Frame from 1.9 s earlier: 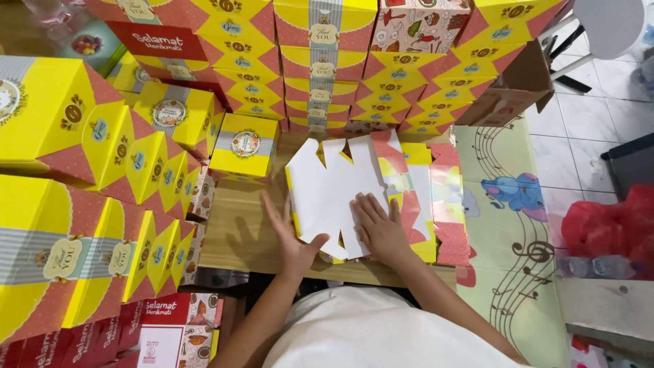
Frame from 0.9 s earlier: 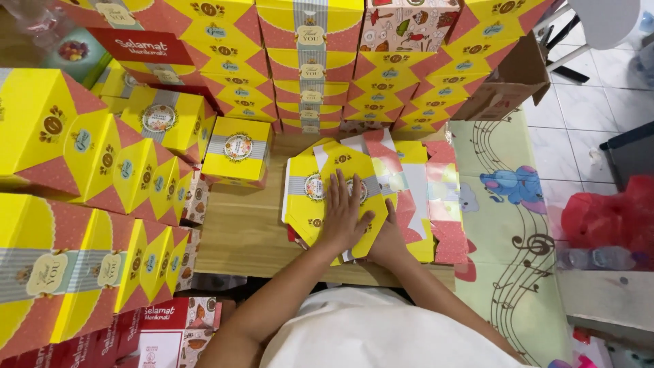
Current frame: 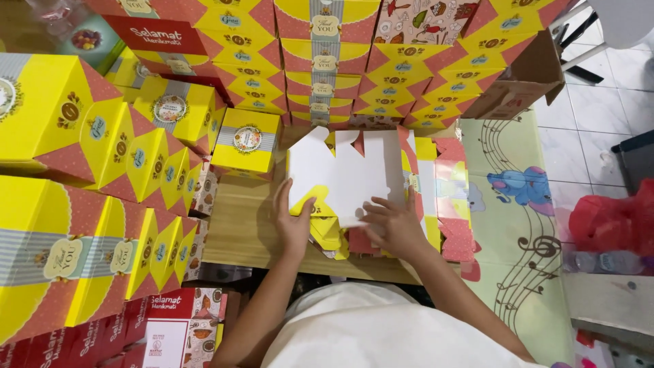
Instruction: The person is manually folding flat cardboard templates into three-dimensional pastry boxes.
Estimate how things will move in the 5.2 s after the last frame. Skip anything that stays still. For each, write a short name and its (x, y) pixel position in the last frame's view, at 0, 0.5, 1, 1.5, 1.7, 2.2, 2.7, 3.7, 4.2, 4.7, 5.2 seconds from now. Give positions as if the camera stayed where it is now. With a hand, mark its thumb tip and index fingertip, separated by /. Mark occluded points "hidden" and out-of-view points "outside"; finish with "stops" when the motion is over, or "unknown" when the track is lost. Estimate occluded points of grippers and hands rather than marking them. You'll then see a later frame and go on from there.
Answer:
yellow and pink cardboard pastry box template: (353, 179) (356, 182) (359, 182) (360, 182) (359, 182) (360, 187) (363, 183) (360, 177) (350, 173) (352, 163) (352, 163)
left hand: (313, 198)/(291, 179) (326, 193)/(334, 168) (335, 151)/(317, 128) (335, 180)/(332, 163) (338, 179)/(333, 161) (345, 190)/(333, 161) (344, 186)/(341, 161) (263, 187)/(267, 171) (331, 234)/(355, 218) (365, 191)/(380, 181) (406, 204)/(393, 170)
right hand: (365, 227)/(362, 221) (348, 187)/(350, 163) (336, 192)/(345, 164) (340, 188)/(341, 166) (342, 188)/(341, 168) (353, 159)/(367, 134) (345, 180)/(346, 163) (432, 198)/(427, 188) (415, 230)/(388, 217) (406, 206)/(424, 179) (404, 205)/(413, 180)

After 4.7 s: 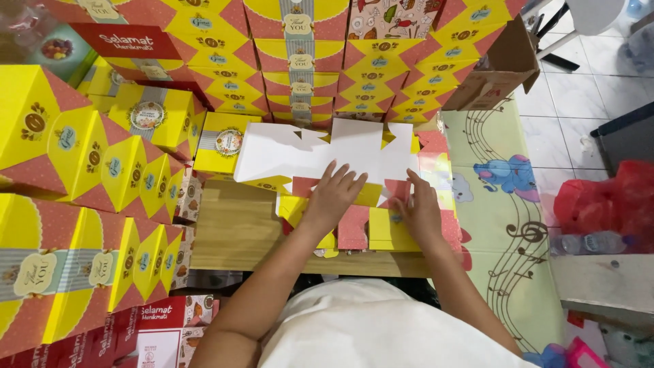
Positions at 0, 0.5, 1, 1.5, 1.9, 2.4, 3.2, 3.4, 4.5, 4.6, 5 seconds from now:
yellow and pink cardboard pastry box template: (337, 160) (337, 161) (333, 161) (332, 161) (330, 160) (328, 164) (327, 163) (329, 166) (318, 165) (319, 165) (324, 160)
left hand: (351, 187)/(365, 176) (392, 198)/(377, 165) (389, 202)/(375, 165) (389, 201)/(376, 164) (391, 203)/(374, 164) (391, 203)/(361, 158) (366, 208)/(370, 178) (352, 204)/(355, 179) (302, 208)/(308, 197) (313, 207)/(316, 200) (318, 202)/(331, 193)
right hand: (393, 200)/(409, 172) (391, 199)/(398, 174) (413, 132)/(418, 119) (387, 177)/(387, 160) (380, 141)/(381, 138) (366, 168)/(363, 162) (397, 176)/(411, 147) (398, 207)/(409, 188) (371, 194)/(367, 193) (368, 195)/(364, 197) (360, 197)/(359, 198)

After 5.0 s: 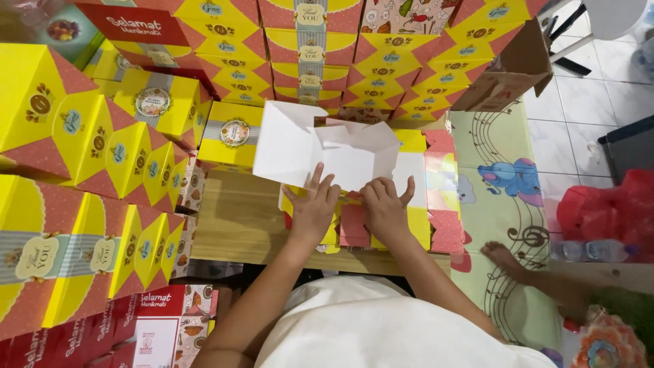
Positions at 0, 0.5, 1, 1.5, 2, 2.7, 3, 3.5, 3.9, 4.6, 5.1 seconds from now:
yellow and pink cardboard pastry box template: (329, 155) (331, 155) (327, 148) (336, 159) (326, 185) (336, 165) (336, 159) (349, 152) (348, 149) (348, 154) (345, 148)
left hand: (321, 198)/(334, 189) (334, 196)/(338, 195) (348, 201)/(348, 195) (341, 209)/(347, 208) (344, 213)/(340, 191) (339, 207)/(350, 198) (320, 199)/(324, 196) (323, 183)/(323, 187) (329, 184)/(333, 187) (301, 210)/(312, 209) (331, 189)/(335, 184)
right hand: (363, 195)/(362, 195) (359, 198)/(351, 193) (352, 196)/(348, 195) (392, 182)/(396, 169) (379, 211)/(376, 208) (358, 207)/(348, 199) (356, 194)/(352, 193) (370, 185)/(368, 185) (364, 181)/(362, 183) (357, 179)/(355, 179) (354, 192)/(348, 179)

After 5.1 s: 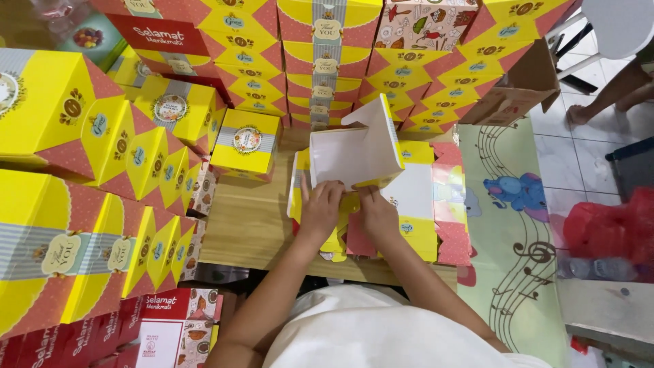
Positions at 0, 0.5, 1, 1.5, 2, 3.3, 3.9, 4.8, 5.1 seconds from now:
yellow and pink cardboard pastry box template: (355, 155) (360, 154) (356, 170) (356, 182) (362, 198) (353, 193) (347, 173) stops
left hand: (339, 195)/(343, 190) (342, 192)/(348, 190) (330, 171)/(300, 140) (317, 156)/(329, 145) (332, 185)/(328, 162) (323, 214)/(319, 169) (300, 184)/(304, 162) (321, 199)/(322, 191) (317, 199)/(320, 193)
right hand: (362, 199)/(356, 186) (358, 198)/(353, 199) (386, 212)/(385, 210) (399, 186)/(395, 157) (404, 188)/(400, 168) (382, 216)/(383, 179) (390, 196)/(387, 173) (382, 199)/(378, 195) (380, 201)/(377, 197)

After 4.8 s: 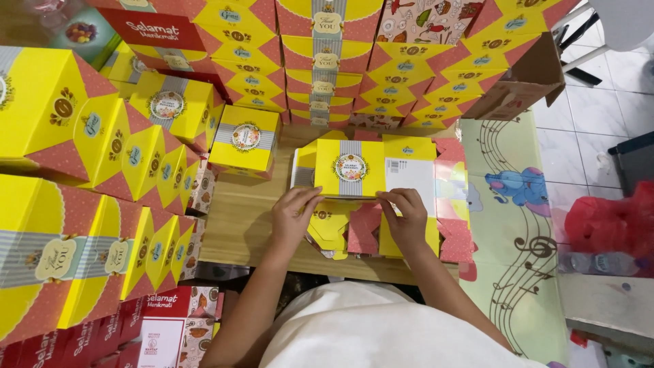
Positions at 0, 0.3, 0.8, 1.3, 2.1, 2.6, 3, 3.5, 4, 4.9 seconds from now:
yellow and pink cardboard pastry box template: (349, 171) (349, 171) (345, 170) (264, 126) (185, 99) (152, 85) stops
left hand: (321, 198)/(323, 191) (318, 199)/(321, 192) (313, 198)/(309, 184) (295, 196)/(277, 181) (314, 208)/(301, 183) (313, 206)/(301, 183) (272, 184)/(241, 181) (266, 172)/(237, 169) (317, 209)/(287, 182) (332, 213)/(291, 179)
right hand: (384, 198)/(380, 194) (382, 200)/(379, 196) (378, 192)/(379, 182) (303, 152)/(310, 146) (210, 126)/(227, 121) (194, 113)/(200, 104) (284, 136)/(289, 123) (265, 134)/(277, 115) (381, 189)/(388, 161) (444, 197)/(477, 181)

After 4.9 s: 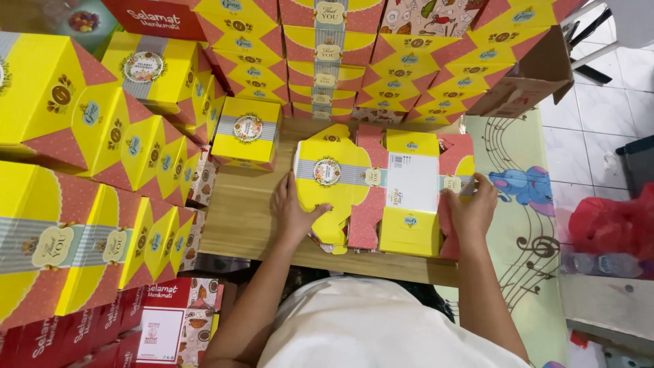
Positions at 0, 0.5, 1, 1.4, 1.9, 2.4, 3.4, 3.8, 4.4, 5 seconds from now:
yellow and pink cardboard pastry box template: (382, 183) (383, 180) (405, 180) (365, 176) (359, 179) (348, 182) (352, 181) (350, 181) (345, 181) (344, 181)
left hand: (331, 206)/(291, 171) (332, 205)/(292, 173) (295, 193)/(283, 177) (260, 174)/(264, 158) (345, 200)/(345, 180) (382, 223)/(383, 185) (381, 224)/(393, 201) (389, 186)/(388, 170) (340, 203)/(334, 210) (341, 184)/(318, 163)
right hand: (444, 192)/(478, 176) (464, 179)/(473, 165) (546, 186)/(550, 185) (480, 181)/(465, 167) (437, 191)/(445, 179) (395, 191)/(396, 173) (410, 190)/(435, 162) (382, 180)/(382, 163) (337, 178)/(340, 158) (337, 180)/(340, 158)

